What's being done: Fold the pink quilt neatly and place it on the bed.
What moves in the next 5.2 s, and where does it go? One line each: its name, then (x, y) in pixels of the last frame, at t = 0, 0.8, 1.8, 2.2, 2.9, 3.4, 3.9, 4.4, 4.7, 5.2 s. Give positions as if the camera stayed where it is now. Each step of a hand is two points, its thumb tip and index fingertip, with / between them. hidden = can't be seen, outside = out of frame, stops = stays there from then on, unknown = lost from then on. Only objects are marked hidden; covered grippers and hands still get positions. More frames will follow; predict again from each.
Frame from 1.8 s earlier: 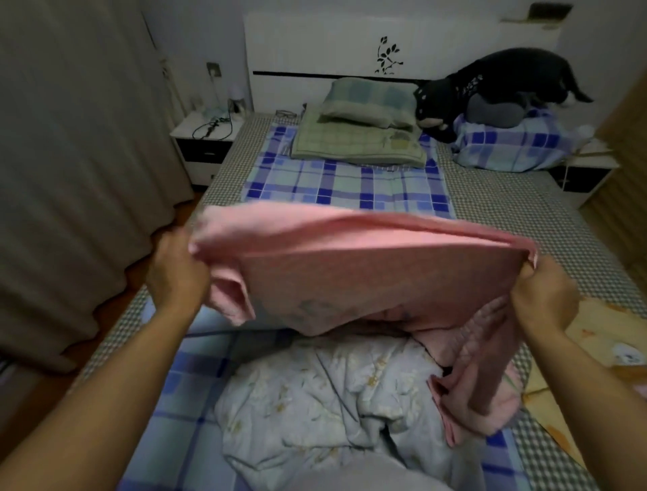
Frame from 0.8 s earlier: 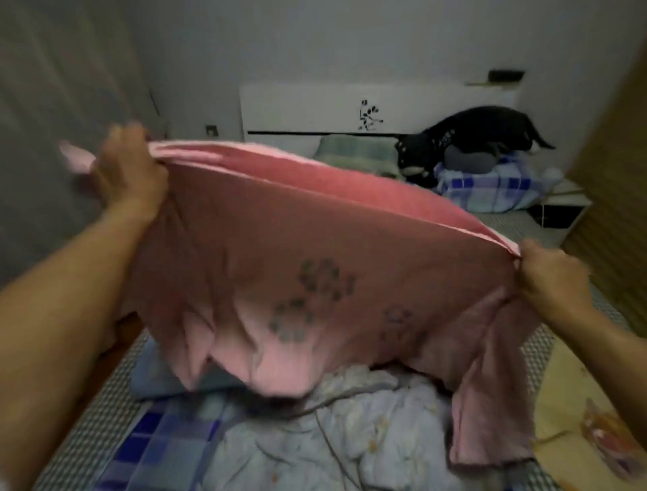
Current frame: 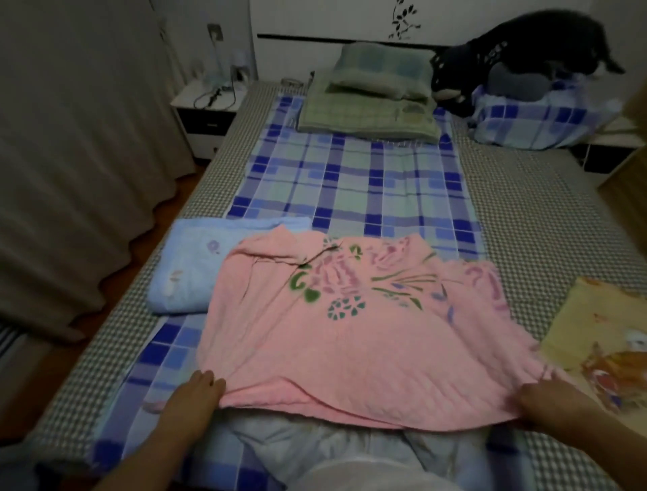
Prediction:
pink floral quilt: (364, 334) (346, 314) (334, 320) (395, 331) (419, 308) (423, 314) (426, 313) (426, 319) (427, 321) (395, 336)
left hand: (191, 439)/(205, 417) (204, 318)/(203, 298) (189, 314)/(187, 315) (363, 413)/(373, 381) (419, 340)/(399, 344) (390, 352)/(386, 365) (401, 369)/(397, 357) (400, 367)/(409, 371) (399, 362)/(401, 374) (219, 282)/(224, 263)
right hand: (514, 431)/(548, 428) (516, 473)/(523, 443) (495, 432)/(496, 399) (443, 423)/(463, 426) (423, 348)/(409, 349) (424, 341)/(429, 351) (412, 354)/(411, 351) (416, 372)/(407, 360) (409, 394)/(392, 372) (499, 418)/(508, 413)

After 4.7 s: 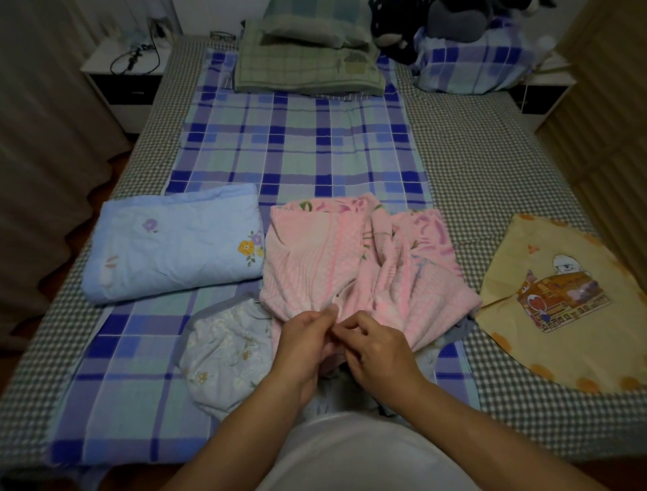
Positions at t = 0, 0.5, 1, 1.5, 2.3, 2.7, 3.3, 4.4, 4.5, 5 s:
pink floral quilt: (360, 269) (336, 290) (316, 287) (294, 255) (311, 304) (302, 136) (251, 279) (320, 280) (325, 279) (310, 272)
left hand: (336, 313)/(340, 324) (141, 260)/(141, 239) (136, 283)/(140, 276) (108, 293)/(113, 293) (138, 418)/(144, 424) outside (44, 417)/(48, 398) (291, 353)/(291, 332) (277, 339)/(283, 332) (175, 313)/(174, 306)
right hand: (345, 340)/(329, 323) (437, 349)/(449, 343) (375, 379)/(370, 355) (416, 284)/(419, 271) (402, 371)/(417, 356) (497, 139)/(498, 126) (403, 341)/(381, 318) (316, 357)/(309, 347) (320, 354)/(320, 345) (413, 298)/(414, 302)

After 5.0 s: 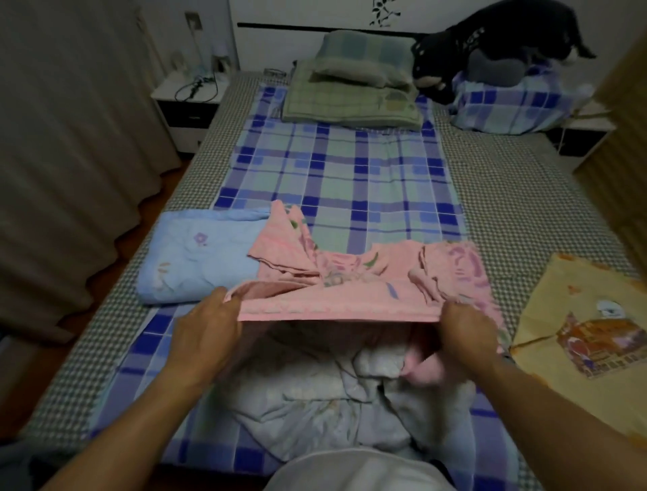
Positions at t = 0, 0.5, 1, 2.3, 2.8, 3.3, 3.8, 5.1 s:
pink floral quilt: (359, 289) (378, 322) (387, 323) (386, 329) (347, 328) (349, 321) (358, 289) (361, 304)
left hand: (241, 313)/(236, 307) (237, 371)/(234, 356) (231, 358)/(235, 357) (270, 367)/(255, 351) (269, 274)/(290, 264) (315, 308)/(316, 315) (326, 341)/(330, 320) (338, 340)/(332, 321)
right hand: (455, 324)/(456, 328) (489, 438)/(490, 427) outside (514, 251)/(524, 238) (310, 192)/(300, 208) (357, 251)/(347, 266) (316, 294)/(309, 320) (370, 346)/(355, 310)

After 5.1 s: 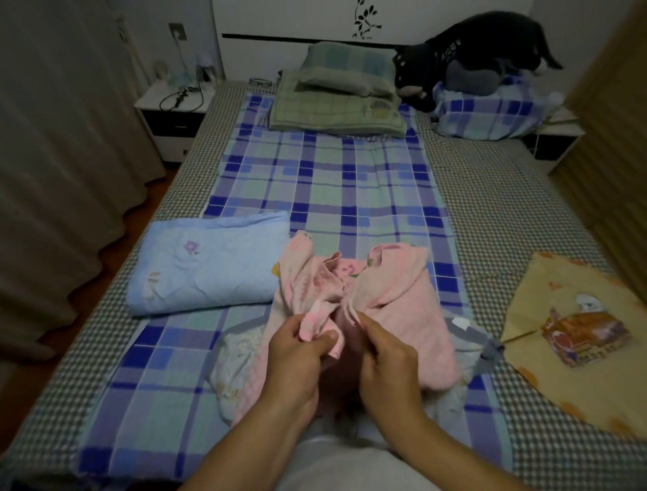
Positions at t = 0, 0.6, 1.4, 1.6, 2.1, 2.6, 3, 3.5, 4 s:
pink floral quilt: (359, 304) (350, 308) stops
left hand: (337, 340)/(331, 321) (335, 340)/(337, 334) (339, 330)/(347, 342) (339, 335)/(344, 342) (331, 330)/(339, 332) (327, 345)/(337, 342) (336, 332)/(341, 345) (334, 338)/(339, 348) (331, 344)/(335, 347)
right hand: (369, 344)/(353, 310) (348, 347)/(341, 318) (352, 349)/(348, 343) (352, 342)/(348, 340) (351, 338)/(349, 335) (344, 341)/(341, 341) (350, 337)/(342, 340) (349, 344)/(341, 335) (353, 342)/(349, 341)

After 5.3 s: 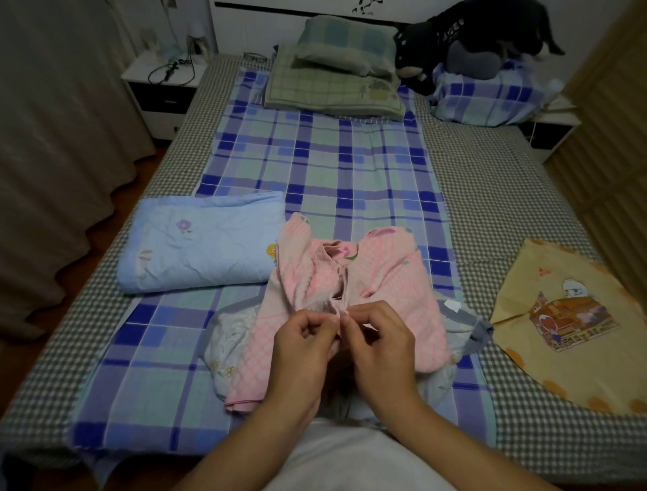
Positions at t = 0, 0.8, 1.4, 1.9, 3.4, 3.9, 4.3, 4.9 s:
pink floral quilt: (346, 290) (348, 295) (348, 292) (346, 291) hidden (363, 320) (360, 309) (399, 297)
right hand: (347, 314)/(345, 322) (350, 322)/(347, 328) (336, 333)/(340, 316) (341, 327)/(342, 328) unknown

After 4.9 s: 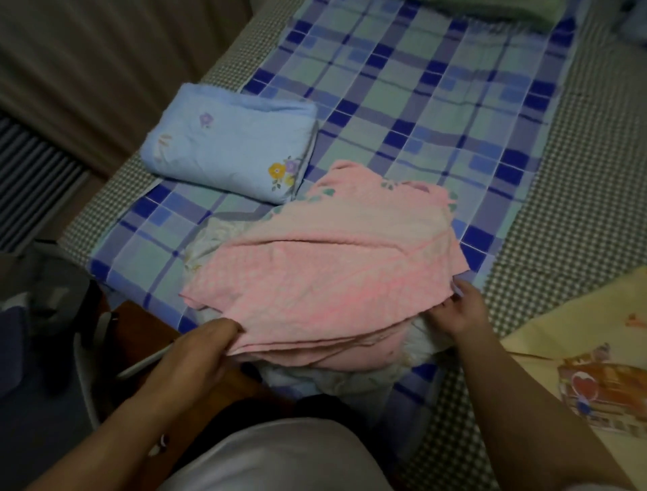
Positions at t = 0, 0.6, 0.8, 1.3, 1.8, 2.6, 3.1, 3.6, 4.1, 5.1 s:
pink floral quilt: (344, 268) (340, 276) (343, 273) (322, 276) (324, 276) (317, 275) (317, 277) (317, 280) (337, 273) (251, 206)
left hand: (233, 355)/(240, 340) (205, 373)/(219, 360) (203, 366)/(218, 355) (284, 388)/(299, 359) (292, 355)/(314, 337) (297, 375)/(320, 336) (306, 372)/(318, 335) (279, 374)/(291, 338) (194, 249)/(197, 235) (88, 170)/(92, 161)
right hand: (446, 282)/(441, 278) (432, 263)/(432, 274) (454, 230)/(459, 221) (348, 329)/(353, 297) (333, 331)/(328, 293) (324, 322)/(313, 299) (320, 349)/(317, 303) (369, 270)/(374, 272) (490, 264)/(486, 250) (535, 332)/(551, 293)

